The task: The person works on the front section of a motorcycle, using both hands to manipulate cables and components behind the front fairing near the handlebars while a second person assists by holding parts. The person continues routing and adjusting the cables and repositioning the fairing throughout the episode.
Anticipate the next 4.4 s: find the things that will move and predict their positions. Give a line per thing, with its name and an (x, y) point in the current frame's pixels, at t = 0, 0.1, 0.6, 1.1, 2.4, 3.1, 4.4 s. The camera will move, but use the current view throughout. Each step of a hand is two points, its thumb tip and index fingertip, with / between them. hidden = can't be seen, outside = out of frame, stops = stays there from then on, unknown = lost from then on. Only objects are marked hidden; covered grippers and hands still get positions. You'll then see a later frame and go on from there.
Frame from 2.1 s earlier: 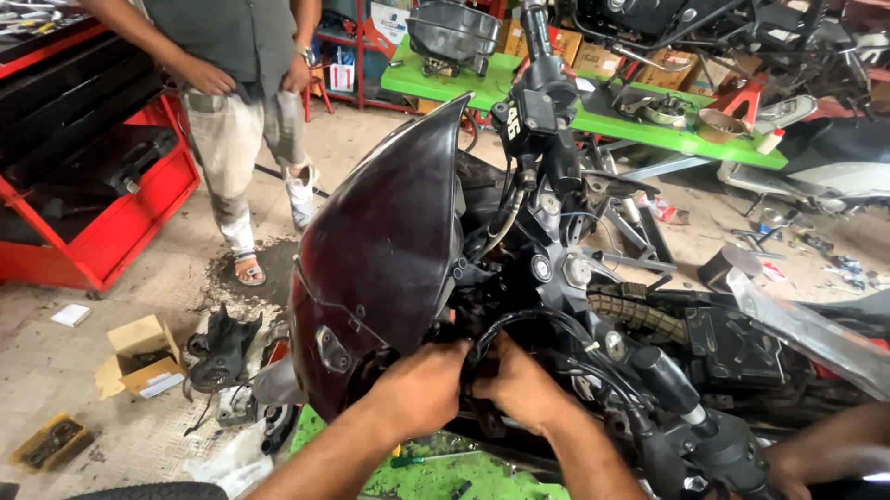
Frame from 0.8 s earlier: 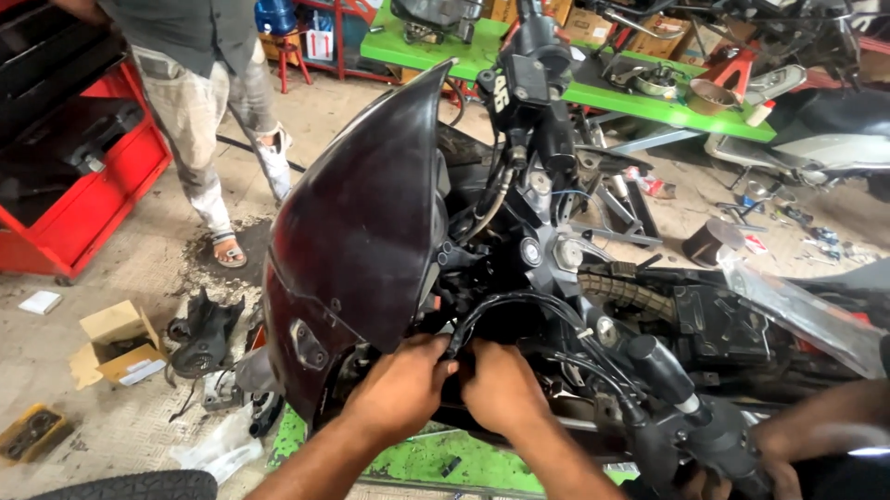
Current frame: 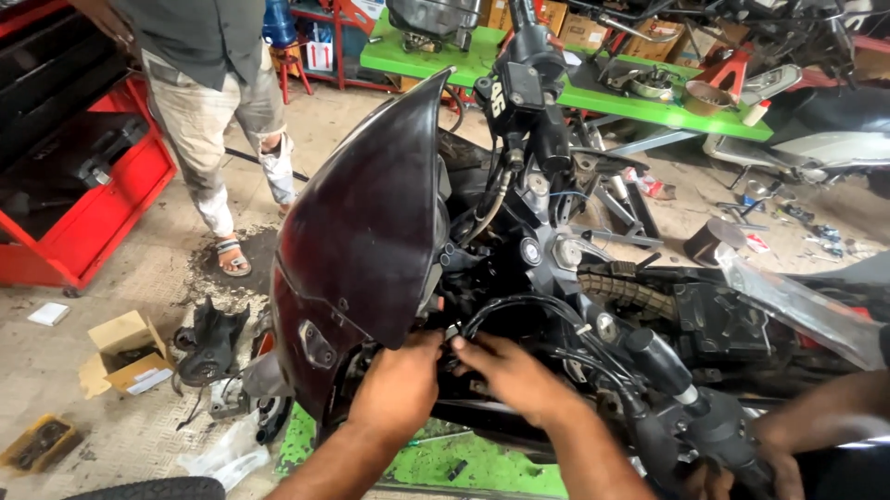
left hand: (427, 359)/(441, 339) (426, 358)/(440, 345) (430, 357)/(447, 334) (421, 368)/(432, 354) (458, 365)/(450, 363) (443, 353)/(447, 349) (444, 353)/(448, 345)
right hand: (455, 356)/(449, 353) (454, 350)/(452, 362) (461, 353)/(451, 355) (464, 348)/(463, 354) (447, 382)/(442, 347) (472, 370)/(468, 355) (475, 366)/(476, 336)

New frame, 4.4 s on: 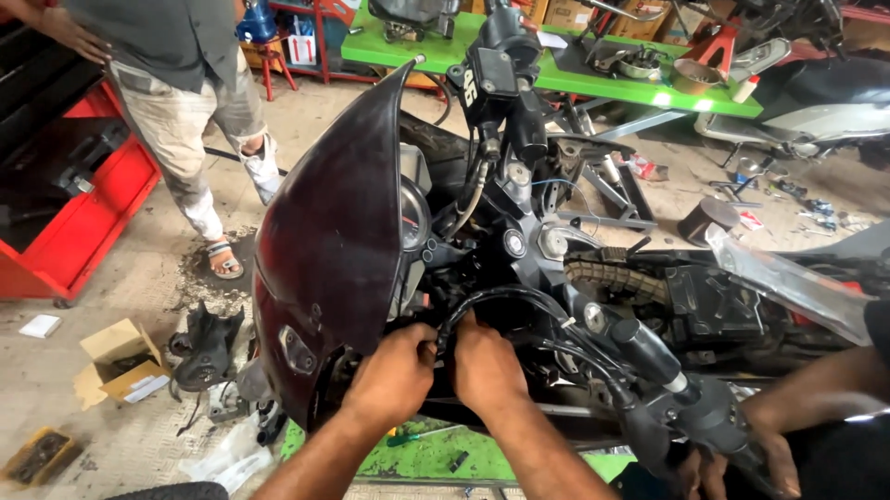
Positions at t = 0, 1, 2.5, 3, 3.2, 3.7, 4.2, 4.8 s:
black cable bundle: (466, 303) (468, 300) (476, 302) (471, 297) (473, 300) (466, 294) (470, 306) (485, 333)
left hand: (429, 345)/(433, 336) (410, 333)/(405, 332) (440, 359)/(435, 356) (449, 363)/(440, 356) (453, 364)/(443, 347) (438, 348)/(440, 349) (460, 365)/(443, 327) (349, 491)/(339, 499)
right hand: (462, 356)/(463, 326) (454, 343)/(439, 343) (444, 377)/(444, 360) (465, 375)/(454, 365) (465, 390)/(465, 386) unknown

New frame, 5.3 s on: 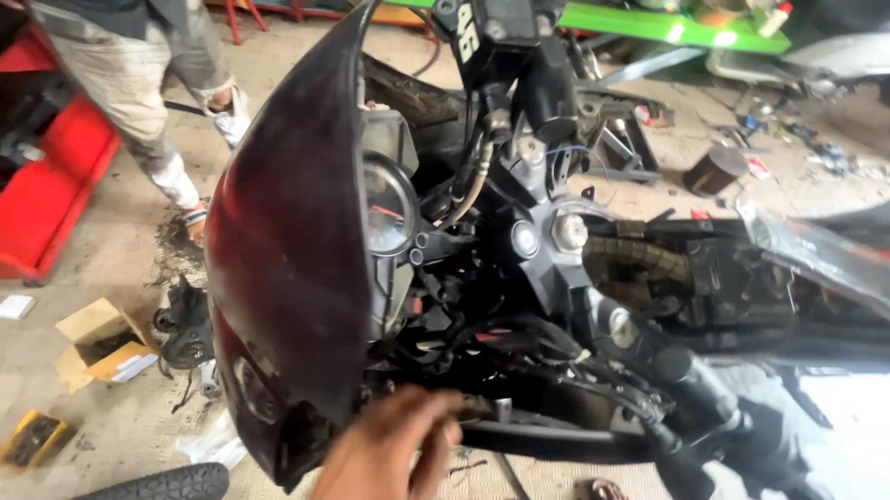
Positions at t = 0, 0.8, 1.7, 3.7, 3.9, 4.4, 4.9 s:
black cable bundle: (487, 326) (478, 333) (500, 339) (506, 341) (506, 339) (518, 340) (513, 337)
left hand: (455, 435)/(454, 404) outside/(409, 478) (254, 451)/(244, 427) unknown

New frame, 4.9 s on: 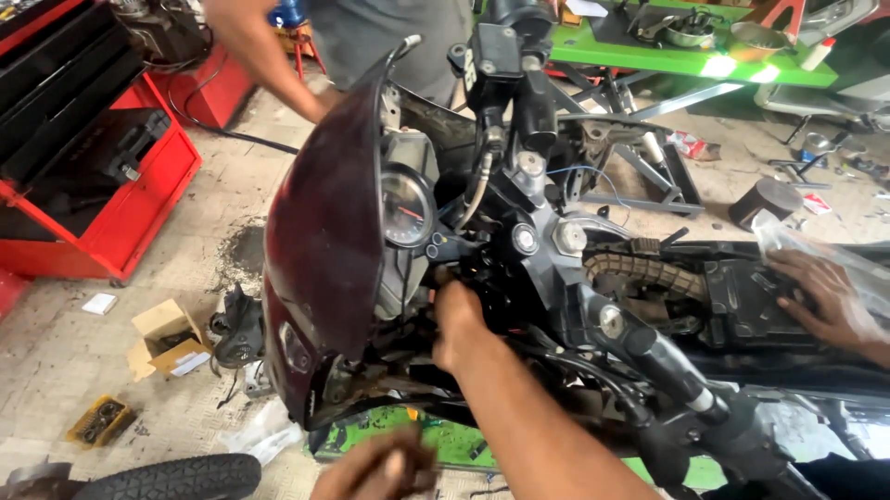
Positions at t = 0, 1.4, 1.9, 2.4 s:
black cable bundle: (526, 337) (496, 356) (491, 350) (498, 355)
left hand: (397, 434)/(413, 415) (442, 280)/(439, 284) (418, 278)/(422, 274) (425, 275)/(437, 267)
right hand: (438, 272)/(421, 282) (787, 298)/(788, 257) (783, 299)/(783, 258) (798, 299)/(792, 257)

